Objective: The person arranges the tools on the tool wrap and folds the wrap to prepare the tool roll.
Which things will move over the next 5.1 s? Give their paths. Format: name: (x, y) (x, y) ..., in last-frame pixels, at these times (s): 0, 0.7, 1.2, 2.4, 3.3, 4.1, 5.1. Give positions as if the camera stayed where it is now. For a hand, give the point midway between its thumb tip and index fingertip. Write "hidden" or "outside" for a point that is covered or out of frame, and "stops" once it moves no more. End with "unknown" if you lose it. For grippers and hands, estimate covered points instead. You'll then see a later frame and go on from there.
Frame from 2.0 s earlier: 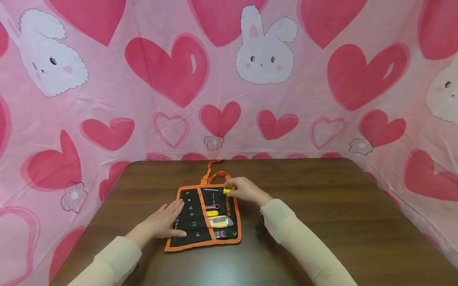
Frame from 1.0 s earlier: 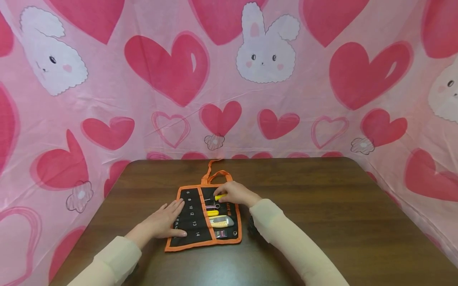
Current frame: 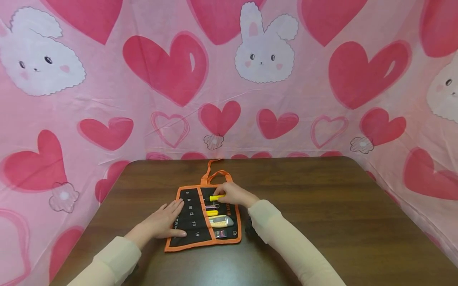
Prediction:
right hand: (214, 201) (212, 198) (210, 198) (218, 199) (216, 199) (221, 198) (236, 239)

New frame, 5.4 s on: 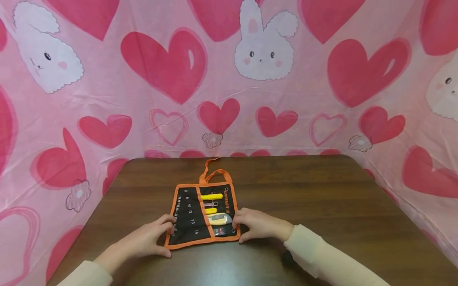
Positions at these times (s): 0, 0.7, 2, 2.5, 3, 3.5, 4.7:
black tool wrap with orange trim: (203, 214) (204, 213) (204, 201) (204, 199) (204, 199) (204, 197) (204, 194)
left hand: (172, 248) (169, 241) (171, 198) (172, 204) (172, 203) (174, 192) (176, 188)
right hand: (236, 240) (235, 234) (233, 198) (231, 204) (231, 199) (231, 189) (230, 185)

